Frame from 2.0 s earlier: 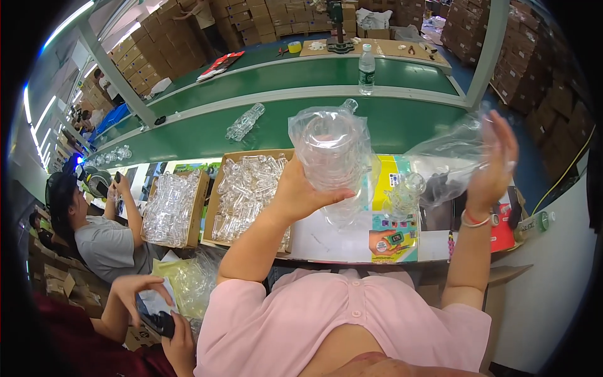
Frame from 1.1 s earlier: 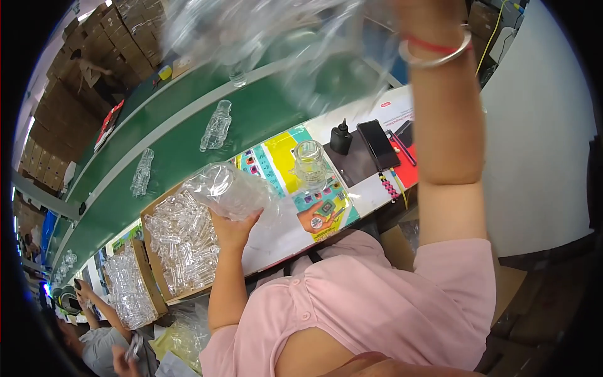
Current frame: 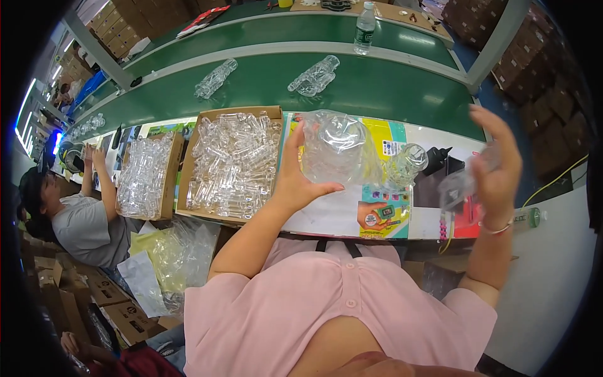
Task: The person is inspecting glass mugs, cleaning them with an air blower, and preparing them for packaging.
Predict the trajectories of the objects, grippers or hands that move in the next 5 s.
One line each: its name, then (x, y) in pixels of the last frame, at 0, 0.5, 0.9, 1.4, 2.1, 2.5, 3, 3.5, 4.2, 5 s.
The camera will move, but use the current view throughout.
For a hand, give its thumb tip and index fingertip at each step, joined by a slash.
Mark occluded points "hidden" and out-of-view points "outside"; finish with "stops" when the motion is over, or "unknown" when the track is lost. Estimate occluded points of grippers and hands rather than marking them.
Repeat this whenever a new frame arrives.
clear glass mug: (334, 149) (333, 143) (336, 143) (337, 178) (338, 178) (354, 176) (348, 178) (342, 193) (335, 160) (325, 159)
clear plastic bag: (464, 184) (384, 190) (391, 202) (392, 222) (381, 222) (396, 223) (419, 235) (473, 245) (479, 245) hidden
clear plastic bag: (339, 153) (334, 148) (338, 147) (339, 177) (348, 175) (388, 162) (436, 175) (483, 183) (491, 189) (471, 260)
left hand: (341, 183)/(304, 124) (345, 168)/(320, 123) (343, 170)/(317, 133) (341, 203)/(315, 165) (345, 206)/(316, 159) (351, 203)/(341, 147) (344, 202)/(326, 142) (333, 207)/(333, 163) (334, 194)/(323, 147) (331, 191)/(307, 132)
right hand: (462, 158)/(480, 118) (374, 132)/(380, 126) (378, 121)/(381, 123) (382, 169)/(387, 170) (394, 177)/(398, 170) (456, 124)/(449, 116) (527, 164)/(514, 141) (553, 187)/(547, 166) (566, 203)/(565, 187) (521, 256)/(522, 246)

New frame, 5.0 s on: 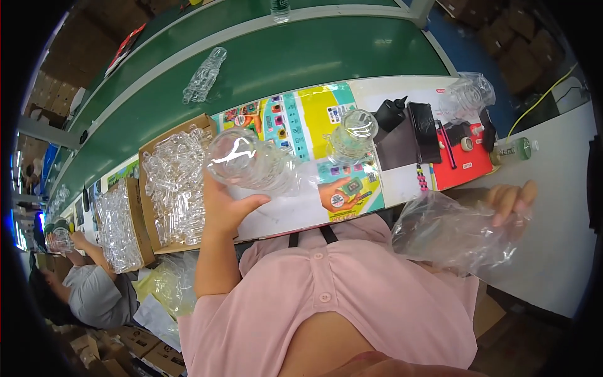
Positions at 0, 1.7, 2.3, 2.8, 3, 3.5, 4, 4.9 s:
clear glass mug: (253, 163) (125, 116) (206, 137) (215, 161) (217, 163) (187, 166) (183, 156) (230, 132)
clear glass mug: hidden (263, 157) (294, 165) (301, 161) (303, 160) (300, 160) (297, 161) (259, 172)
clear plastic bag: (457, 234) (328, 209) (342, 209) (337, 209) (337, 210) (337, 213) (340, 214) (291, 222)
clear plastic bag: hidden (263, 157) (297, 167) (302, 164) (305, 163) (303, 162) (301, 163) (247, 147)
right hand: (519, 222)/(519, 207) (305, 168)/(299, 163) (325, 186)/(315, 175) (324, 188)/(312, 174) (325, 187)/(313, 174) (323, 183)/(313, 173) (319, 179)/(317, 171) (283, 131)/(275, 133)

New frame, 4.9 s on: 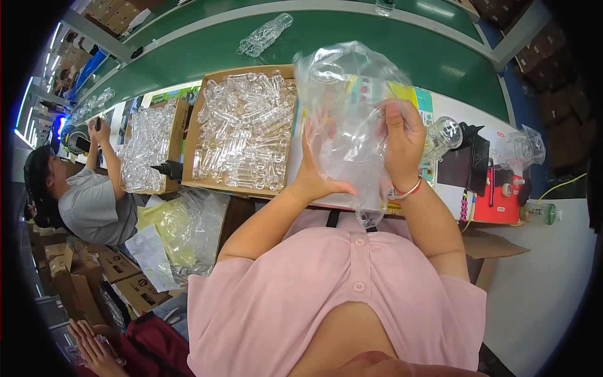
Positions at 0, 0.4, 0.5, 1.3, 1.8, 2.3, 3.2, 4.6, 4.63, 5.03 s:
clear glass mug: (347, 137) (354, 135) (353, 136) (357, 150) (365, 163) (372, 168) (384, 107) stops
clear plastic bag: (367, 193) (448, 197) (454, 212) (466, 235) (462, 238) (462, 238) (458, 228) hidden hidden hidden
clear plastic bag: (349, 108) (490, 154) (496, 183) (510, 219) (510, 222) (510, 222) (498, 220) hidden hidden hidden
left hand: (353, 194)/(309, 116) (369, 182)/(334, 108) (371, 170)/(337, 106) (368, 167)/(357, 120) (367, 188)/(376, 138) (371, 188)/(384, 143) (393, 126)/(379, 86) (187, 213)/(180, 202) (181, 208)/(174, 195) (155, 187)/(143, 167)
right hand: (394, 108)/(382, 107) (499, 138)/(500, 118) (512, 163)/(513, 141) (504, 206)/(505, 183) (505, 216)/(506, 193) (506, 222)/(506, 198) (503, 234)/(508, 206) (444, 189)/(454, 178) (444, 189)/(454, 179) (438, 192)/(453, 181)

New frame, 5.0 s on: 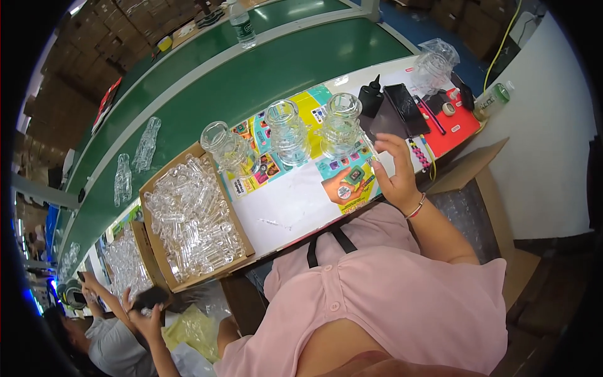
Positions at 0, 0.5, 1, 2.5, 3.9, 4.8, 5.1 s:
clear glass mug: (341, 124) (340, 117) (327, 105) stops
black squeeze bottle with nozzle: (370, 98) (370, 98) (370, 98) (417, 103) (376, 157) (399, 165) (421, 123)
small clear glass tube: hidden hidden hidden hidden (233, 235) (297, 219) (329, 206)
left hand: (154, 306)/(135, 294) (238, 315)/(238, 316) (207, 311)/(196, 307) (136, 270)/(130, 269) (239, 231)/(231, 212) (292, 225)/(285, 205) (328, 227)/(314, 202)
right hand: (378, 163)/(382, 143) (336, 133)/(349, 109) (327, 123)/(332, 93) (402, 107)/(398, 103) (372, 171)/(382, 138) (422, 182)/(406, 137) (451, 107)/(414, 89)

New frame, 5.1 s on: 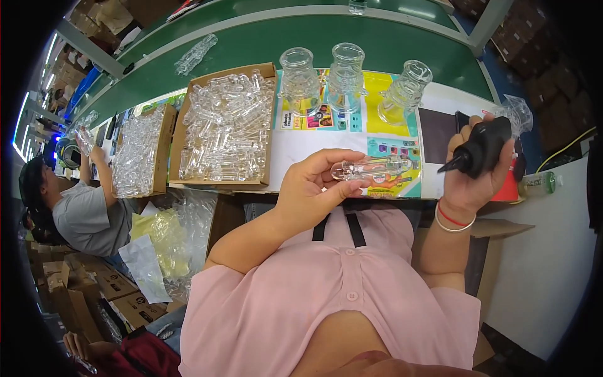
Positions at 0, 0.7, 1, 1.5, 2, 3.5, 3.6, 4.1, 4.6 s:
black squeeze bottle with nozzle: (482, 147) (444, 196) (441, 206) (441, 207) (439, 218) (439, 231) (443, 216) (455, 131) (458, 140)
small clear glass tube: (370, 170) (372, 171) (372, 173) (373, 177) (357, 180) (351, 196) (351, 196) (359, 184) (344, 158)
left hand: (359, 188)/(359, 159) (359, 198)/(344, 171) (358, 199)/(343, 173) (356, 205)/(341, 179) (351, 203)/(349, 178) (348, 213)/(337, 178) (347, 213)/(338, 179) (353, 186)/(351, 156) (338, 139)/(334, 119)
right hand: (514, 147)/(491, 115) (468, 210)/(460, 157) (455, 234)/(463, 173) (457, 233)/(461, 171) (445, 259)/(465, 190) (430, 284)/(465, 225) (448, 257)/(466, 188) (473, 144)/(463, 125) (469, 155)/(461, 144)

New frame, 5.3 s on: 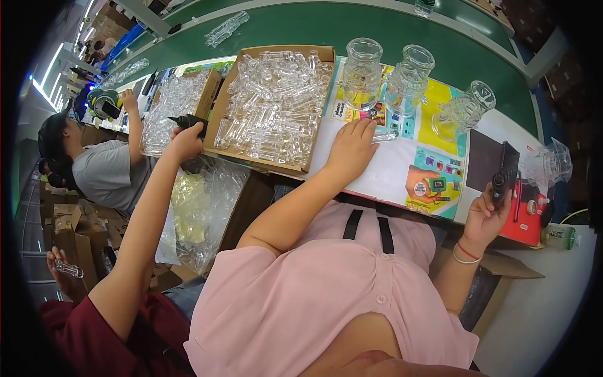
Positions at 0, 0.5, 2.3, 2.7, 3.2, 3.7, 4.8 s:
black squeeze bottle with nozzle: (505, 173) (504, 175) (506, 204) (499, 235) (483, 246) (487, 240) (459, 287)
small clear glass tube: hidden hidden (411, 185) (422, 193) (422, 195) (417, 197) (395, 202)
left hand: (376, 145)/(374, 122) (376, 146)/(374, 123) (401, 197)/(402, 172) (407, 214)/(411, 184) (404, 220)/(411, 189) (398, 217)/(409, 190) (396, 224)/(402, 188)
right hand: (510, 195)/(504, 180) (510, 198)/(504, 185) (525, 204)/(518, 178) (521, 249)/(521, 207) (495, 268)/(501, 218) (503, 252)/(505, 208) (438, 324)/(488, 289)

